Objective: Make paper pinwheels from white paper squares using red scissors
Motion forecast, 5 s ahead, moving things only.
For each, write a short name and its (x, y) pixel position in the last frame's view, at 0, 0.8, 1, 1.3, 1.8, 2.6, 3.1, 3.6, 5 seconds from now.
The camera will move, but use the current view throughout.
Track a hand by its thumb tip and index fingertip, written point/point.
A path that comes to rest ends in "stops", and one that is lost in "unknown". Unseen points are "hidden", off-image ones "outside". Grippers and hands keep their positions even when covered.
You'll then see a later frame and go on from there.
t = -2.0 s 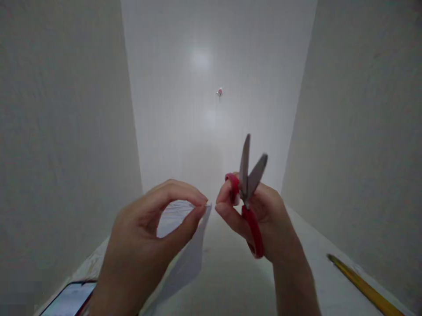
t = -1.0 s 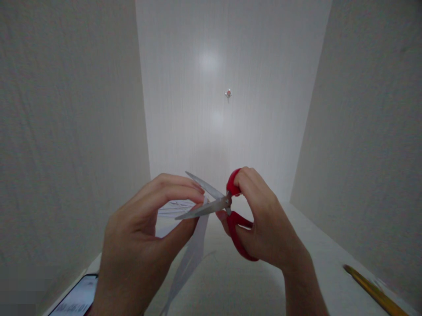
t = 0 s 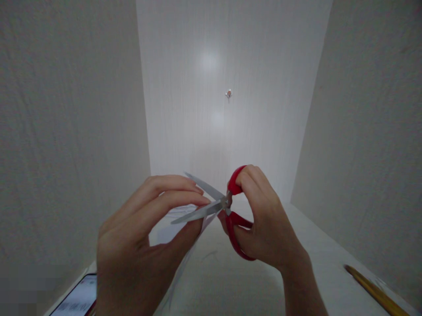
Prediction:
red-handled scissors: (224, 204) (224, 208) (224, 208) (223, 208) (236, 195) (235, 191) (235, 191) (237, 188) (221, 208)
white paper square with diagonal slits: (186, 258) (187, 257) (187, 256) (185, 255) (186, 247) (209, 235) (215, 233) (216, 240) (203, 247)
left hand: (204, 208)/(211, 205) (207, 205)/(210, 212) (208, 203)/(210, 211) (204, 204)/(210, 208) (198, 198)/(204, 203) (203, 201)/(208, 201) (210, 204)/(214, 212) (211, 210)/(208, 212) (204, 218)/(210, 223)
right hand: (233, 214)/(231, 203) (226, 214)/(233, 212) (228, 215)/(234, 213) (231, 215)/(234, 214) (217, 201)/(237, 211) (209, 218)/(218, 207) (209, 215)/(219, 211) (208, 211)/(214, 206) (209, 220)/(214, 225)

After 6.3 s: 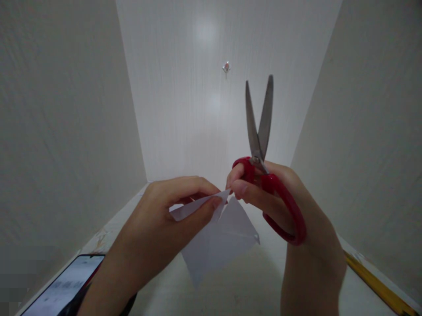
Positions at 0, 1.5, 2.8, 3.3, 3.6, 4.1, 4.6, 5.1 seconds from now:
red-handled scissors: (258, 162) (249, 163) (254, 171) (253, 174) (253, 171) (251, 172) (244, 168) (251, 168)
white paper square with diagonal slits: (214, 236) (213, 240) (212, 238) (215, 236) (215, 230) (214, 227) (216, 214) (215, 224)
left hand: (216, 198)/(224, 212) (219, 200)/(228, 209) (217, 198)/(224, 213) (221, 200)/(223, 214) (222, 195)/(225, 204) (217, 193)/(219, 202) (210, 191)/(217, 195) (212, 191)/(219, 194)
right hand: (225, 186)/(235, 195) (214, 201)/(233, 197) (219, 200)/(230, 200) (215, 202)/(231, 203) (218, 200)/(233, 201) (221, 199)/(231, 199) (223, 191)/(230, 193) (223, 188)/(234, 195)

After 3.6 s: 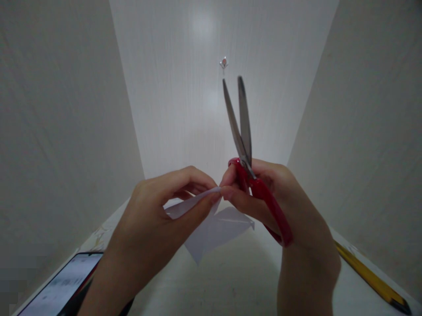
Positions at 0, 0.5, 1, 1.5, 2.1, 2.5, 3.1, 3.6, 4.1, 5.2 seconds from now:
red-handled scissors: (248, 168) (246, 168) (240, 165) (246, 164) (271, 152) (271, 157) (272, 162) (294, 166) (299, 165) (242, 181)
white paper square with diagonal slits: (210, 226) (208, 224) (210, 211) (209, 221) (225, 229) (224, 258) (230, 241) (240, 253) (242, 258) (236, 235)
left hand: (217, 191)/(220, 201) (212, 189)/(214, 199) (205, 187)/(212, 192) (208, 188)/(214, 191) (212, 188)/(219, 194) (222, 198)/(229, 205) (221, 197)/(229, 201) (220, 197)/(236, 201) (226, 200)/(245, 200) (218, 180)/(226, 185)
right hand: (213, 196)/(228, 197) (216, 195)/(226, 196) (218, 187)/(225, 190) (218, 184)/(228, 191) (227, 187)/(238, 189) (231, 200)/(237, 191) (222, 212)/(236, 196) (229, 209)/(239, 201) (231, 203)/(240, 195) (244, 187)/(251, 184)

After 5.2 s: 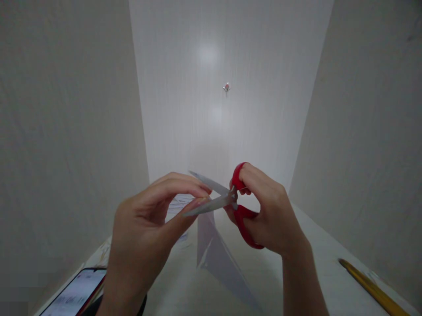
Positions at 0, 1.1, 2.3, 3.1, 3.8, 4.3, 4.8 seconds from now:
red-handled scissors: (231, 198) (224, 201) (253, 188) (241, 185) (240, 184) (235, 173) (230, 258)
white paper square with diagonal slits: (215, 246) (217, 248) (214, 245) (208, 247) (210, 237) (212, 240) outside
left hand: (206, 198)/(209, 203) (203, 195)/(205, 200) (208, 198)/(210, 206) (207, 197)/(210, 199) (210, 197)/(210, 204) (212, 196)/(209, 199) (158, 266)/(151, 278)
right hand: (234, 204)/(236, 202) (233, 207)/(234, 207) (202, 208)/(218, 211) (197, 214)/(214, 202) (207, 211)/(213, 206) (213, 188)/(221, 195) (237, 282)/(237, 269)

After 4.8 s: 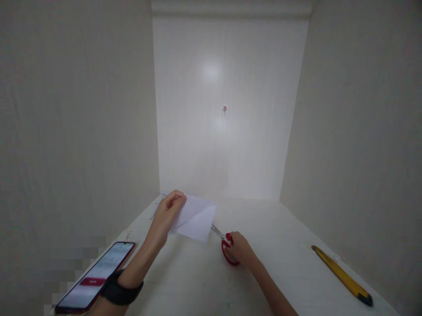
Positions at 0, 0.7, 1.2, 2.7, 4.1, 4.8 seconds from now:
red-handled scissors: (224, 239) (228, 263) stops
white paper square with diagonal slits: (194, 218) outside outside (197, 169) (202, 182) (205, 184)
left hand: (189, 197)/(186, 202) (156, 264)/(149, 283) outside (200, 167)/(197, 165) (203, 180)/(202, 183) (206, 183)/(205, 184)
right hand: (224, 238)/(225, 232) (240, 243)/(235, 246) outside (206, 167)/(205, 161) (212, 176)/(209, 173) (209, 186)/(208, 177)

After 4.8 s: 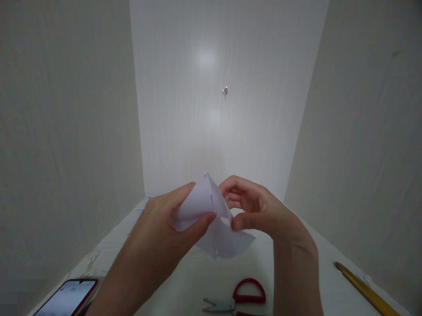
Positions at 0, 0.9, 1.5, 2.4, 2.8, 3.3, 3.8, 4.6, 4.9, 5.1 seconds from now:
white paper square with diagonal slits: (212, 217) (214, 210) (211, 209) (209, 207) (207, 201) (211, 205) (210, 204) (212, 201) stops
left hand: (213, 211)/(211, 213) (215, 211)/(219, 201) (215, 210)/(215, 202) (211, 203)/(205, 195) (211, 196)/(199, 185) (208, 197)/(201, 190) (210, 201)/(203, 192) (214, 200)/(206, 187) stops
right hand: (227, 231)/(220, 199) (218, 203)/(227, 191) (214, 204)/(226, 189) (226, 192)/(225, 188) (228, 232)/(218, 211) (233, 271)/(225, 208) (216, 228)/(228, 195) (211, 212)/(225, 197) stops

